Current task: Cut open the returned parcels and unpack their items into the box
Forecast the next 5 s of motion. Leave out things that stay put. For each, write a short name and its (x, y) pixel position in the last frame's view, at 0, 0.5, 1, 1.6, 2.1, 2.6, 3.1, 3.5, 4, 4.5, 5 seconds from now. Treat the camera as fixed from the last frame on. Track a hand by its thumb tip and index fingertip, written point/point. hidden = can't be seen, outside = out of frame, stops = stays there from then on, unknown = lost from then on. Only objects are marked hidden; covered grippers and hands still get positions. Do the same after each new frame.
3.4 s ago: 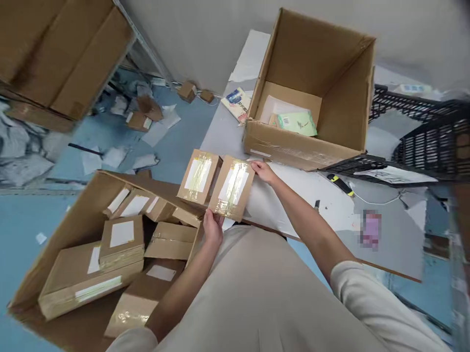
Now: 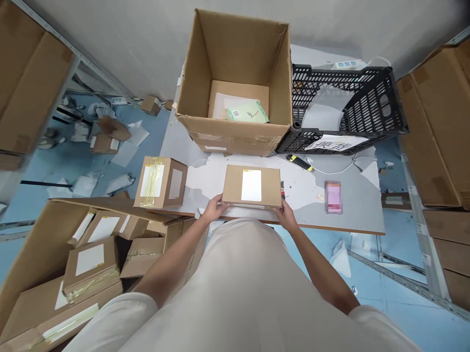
red and black utility knife: (283, 194) (283, 194) (283, 194) (283, 194) (283, 194) (283, 194) (283, 194) (283, 194) (281, 198) (285, 174) (247, 185)
left hand: (231, 204)/(229, 198) (229, 185)/(227, 193) (221, 190)/(223, 188) (229, 204)/(228, 197) (228, 182)/(228, 189) (225, 198)/(224, 192) (228, 200)/(227, 194) (226, 185)/(227, 187) (230, 189)/(223, 182) (242, 204)/(244, 196) (242, 204)/(244, 195)
right hand: (274, 208)/(276, 195) (280, 189)/(275, 195) (284, 197)/(279, 193) (274, 208)/(274, 197) (274, 185)/(273, 192) (277, 205)/(276, 194) (273, 205)/(273, 197) (277, 186)/(274, 193) (275, 206)/(283, 200) (283, 186)/(282, 172) (256, 190)/(238, 186)

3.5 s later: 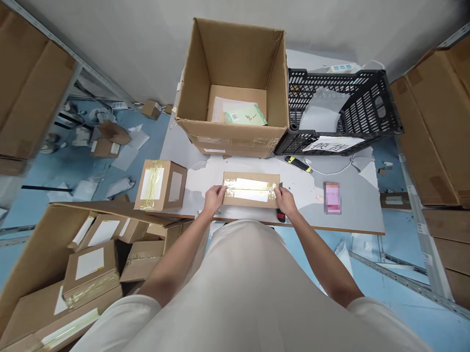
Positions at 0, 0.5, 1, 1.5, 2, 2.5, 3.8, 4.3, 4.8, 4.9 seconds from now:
red and black utility knife: (281, 209) (280, 199) (283, 175) (246, 186) (245, 189) (257, 190) (291, 201) (294, 209) (296, 216) (297, 217)
left hand: (225, 187)/(226, 189) (229, 191)/(222, 184) (242, 205)/(243, 197) (241, 206)/(243, 197) (241, 206)/(242, 198) (240, 206)/(242, 198) (247, 208)/(241, 178) stops
right hand: (275, 187)/(273, 194) (274, 207)/(282, 201) (281, 187)/(280, 173) (255, 191)/(237, 187) (251, 194)/(237, 188) (266, 195)/(252, 190) (295, 211)/(293, 198) (301, 218)/(294, 206) (302, 227)/(295, 213) (304, 228)/(297, 214)

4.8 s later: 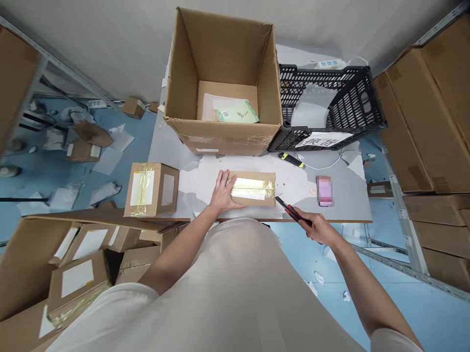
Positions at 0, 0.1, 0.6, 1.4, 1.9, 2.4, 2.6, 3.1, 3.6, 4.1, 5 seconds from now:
long taped cardboard parcel: (250, 189) (249, 188) (248, 185) (247, 187) (246, 187) (241, 183) (241, 184) (242, 185) stops
red and black utility knife: (293, 212) (293, 213) (281, 199) (275, 179) (272, 209) (280, 175) (279, 171) (277, 193) (272, 188) (276, 207) (279, 190)
left hand: (244, 207)/(237, 177) (244, 207)/(237, 177) (225, 173)/(224, 166) (233, 206)/(227, 205) (239, 163)/(238, 157) (216, 187)/(210, 187) (219, 195)/(211, 195) (244, 202)/(235, 173) (242, 198)/(235, 174) (240, 196)/(233, 174) (223, 200)/(220, 192)
right hand: (300, 222)/(292, 209) (302, 223)/(294, 210) (275, 202)/(278, 201) (271, 185)/(274, 181) (270, 210)/(270, 208) (277, 177)/(279, 175) (276, 172)/(278, 169) (280, 204)/(279, 187) (278, 207)/(275, 187) (284, 217)/(278, 200) (278, 194)/(277, 191)

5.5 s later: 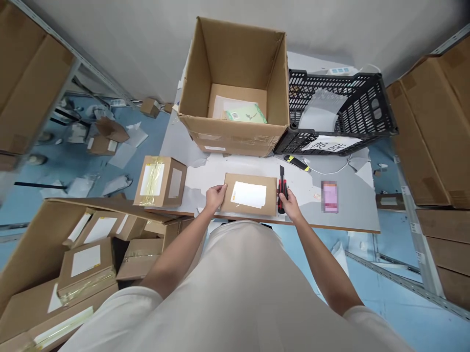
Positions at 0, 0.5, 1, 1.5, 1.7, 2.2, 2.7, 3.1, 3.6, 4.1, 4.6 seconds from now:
red and black utility knife: (282, 190) (281, 204) (283, 184) (252, 184) (241, 186) (245, 187) (259, 190) (308, 201) (294, 211) (296, 212) (294, 222)
left hand: (226, 185)/(227, 188) (229, 211)/(228, 203) (225, 182)/(226, 187) (240, 205)/(241, 197) (240, 205)/(242, 197) (240, 205)/(241, 197) (243, 206)/(244, 198) (242, 205)/(244, 198) (250, 207)/(245, 174) stops
right hand: (280, 193)/(278, 190) (280, 208)/(279, 206) (281, 187)/(280, 186) (262, 193)/(252, 182) (254, 190)/(236, 184) (255, 191)/(239, 184) (271, 194)/(256, 188) (330, 213)/(306, 199) (294, 211)/(293, 200) (298, 219)/(293, 205) (295, 229)/(291, 215)

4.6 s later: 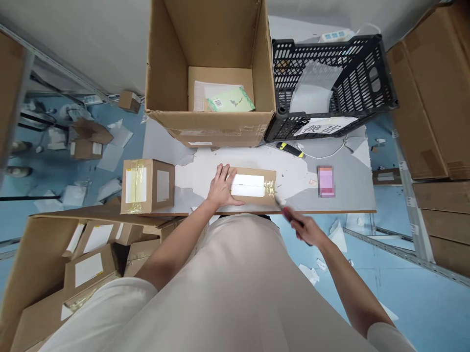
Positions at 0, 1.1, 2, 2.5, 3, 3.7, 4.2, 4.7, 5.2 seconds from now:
long taped cardboard parcel: (248, 187) (242, 184) (238, 179) stops
red and black utility knife: (289, 214) (255, 181) (265, 180) (272, 192) (273, 198) (278, 201) (278, 211) (271, 200) (275, 188)
left hand: (241, 205)/(236, 171) (227, 202)/(225, 188) (212, 182)/(208, 184) (232, 194)/(223, 169) (239, 199)/(230, 166) (240, 198)/(230, 165) (240, 198)/(230, 165) (231, 194)/(214, 166) (220, 197)/(205, 179)
right hand: (290, 222)/(286, 207) (263, 179)/(264, 175) (273, 177)/(274, 173) (277, 187)/(280, 177) (276, 194)/(280, 181) (282, 204)/(278, 189) (286, 210)/(283, 194) (276, 194)/(276, 189) (280, 189)/(279, 183)

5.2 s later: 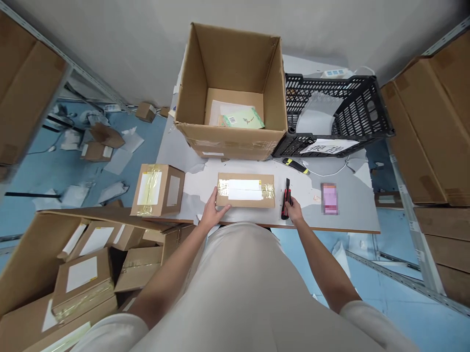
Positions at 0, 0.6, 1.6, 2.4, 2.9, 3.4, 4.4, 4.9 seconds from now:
red and black utility knife: (286, 198) (289, 200) (275, 200) (275, 200) (275, 200) hidden hidden hidden
clear plastic cushioning wrap: hidden hidden (242, 185) (242, 185) (242, 185) (242, 185) (245, 177) (245, 173)
left hand: (230, 205)/(216, 186) (232, 206)/(227, 190) (238, 208)/(243, 200) (221, 205)/(228, 181) (242, 209)/(236, 207) (235, 215)/(222, 190) (233, 193)/(242, 183) (235, 197)/(241, 176)
right hand: (286, 202)/(286, 196) (287, 192)/(291, 183) (255, 163)/(257, 161) (260, 224)/(254, 214) (256, 202)/(257, 205) (271, 199)/(270, 197) (263, 196)/(258, 196) (264, 200)/(254, 183)

